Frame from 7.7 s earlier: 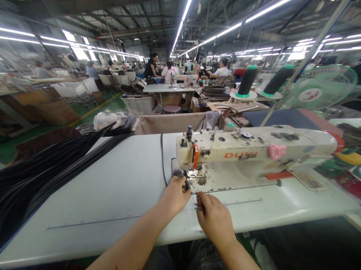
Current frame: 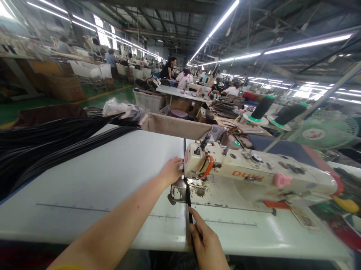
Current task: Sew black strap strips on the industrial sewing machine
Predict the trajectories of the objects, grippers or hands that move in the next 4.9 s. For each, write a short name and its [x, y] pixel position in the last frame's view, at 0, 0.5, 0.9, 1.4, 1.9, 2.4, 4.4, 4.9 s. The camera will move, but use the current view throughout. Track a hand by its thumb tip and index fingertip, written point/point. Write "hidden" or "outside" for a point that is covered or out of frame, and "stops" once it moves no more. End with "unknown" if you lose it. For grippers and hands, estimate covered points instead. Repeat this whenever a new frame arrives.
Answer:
black strap strip: [184, 149] [187, 144] [186, 144] [181, 149] [163, 154] [147, 159] outside hidden
black strap strip: [190, 214] [188, 209] [187, 207] [188, 205] [186, 190] [179, 172] [185, 171] [185, 173]
small metal thread snips: [197, 229] [194, 221] [192, 218] [195, 214] [183, 208] [167, 194] hidden hidden
left hand: [181, 170]/[185, 163] [183, 169]/[187, 163] [183, 167]/[188, 163] [181, 161]/[182, 162] [168, 167]/[165, 171] [152, 183]/[150, 184] outside unknown
right hand: [193, 224]/[188, 208] [191, 217]/[187, 205] [190, 216]/[187, 203] [193, 213]/[190, 202] [179, 204]/[176, 209] [168, 187]/[162, 197] [187, 208]/[187, 194] unknown

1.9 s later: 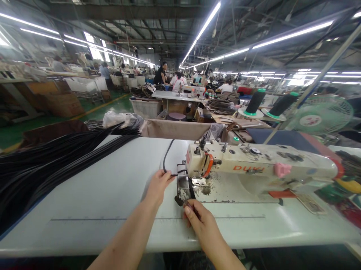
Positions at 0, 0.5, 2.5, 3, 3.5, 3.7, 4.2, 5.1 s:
black strap strip: [165, 158] [151, 165] outside hidden hidden hidden hidden hidden
black strap strip: [191, 190] [182, 173] [188, 172] [189, 174] [189, 175] [189, 176] stops
small metal thread snips: [191, 208] [173, 196] hidden hidden hidden hidden [194, 217] [208, 220]
left hand: [172, 169]/[169, 174] [158, 187]/[155, 188] outside unknown
right hand: [186, 204]/[184, 210] [173, 189]/[169, 200] [195, 208]/[193, 194] unknown

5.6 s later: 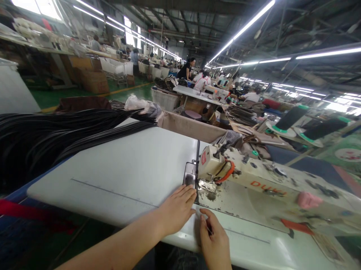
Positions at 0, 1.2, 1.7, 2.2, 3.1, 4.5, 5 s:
black strap strip: [197, 167] [199, 153] [187, 152] [180, 160] [178, 177] [169, 184] [170, 164]
small metal thread snips: [208, 227] [207, 228] [208, 229] [206, 229] [205, 228] outside outside
left hand: [197, 211]/[197, 194] [193, 177]/[198, 176] [196, 176]/[197, 173] [190, 180]/[191, 181] [198, 202]/[197, 194] [192, 216]/[194, 201] [191, 213]/[193, 201]
right hand: [202, 216]/[199, 211] [203, 221]/[199, 214] [204, 221]/[199, 217] [205, 223]/[200, 217] [204, 225]/[199, 219] outside unknown

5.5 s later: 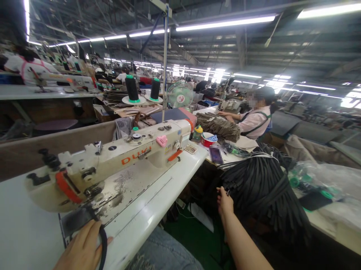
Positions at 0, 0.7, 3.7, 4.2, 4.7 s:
black strap strip: [104, 244] [107, 245] [69, 195] [69, 193] [60, 181]
black strap strip: [228, 192] [220, 193] hidden hidden [119, 229]
small metal thread snips: [221, 192] [216, 195] hidden hidden [147, 222]
left hand: [99, 242]/[102, 227] [106, 235]/[103, 221] [102, 228]/[104, 217] [98, 229]/[103, 219] [94, 224]/[96, 213]
right hand: [220, 185]/[216, 189] [211, 189]/[209, 194] unknown

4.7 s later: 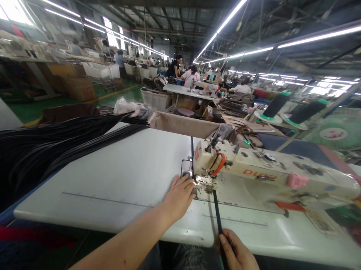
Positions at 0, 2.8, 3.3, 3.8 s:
black strap strip: [192, 152] hidden hidden [139, 160]
black strap strip: [219, 224] hidden hidden [197, 189]
small metal thread snips: [231, 245] hidden hidden [167, 203]

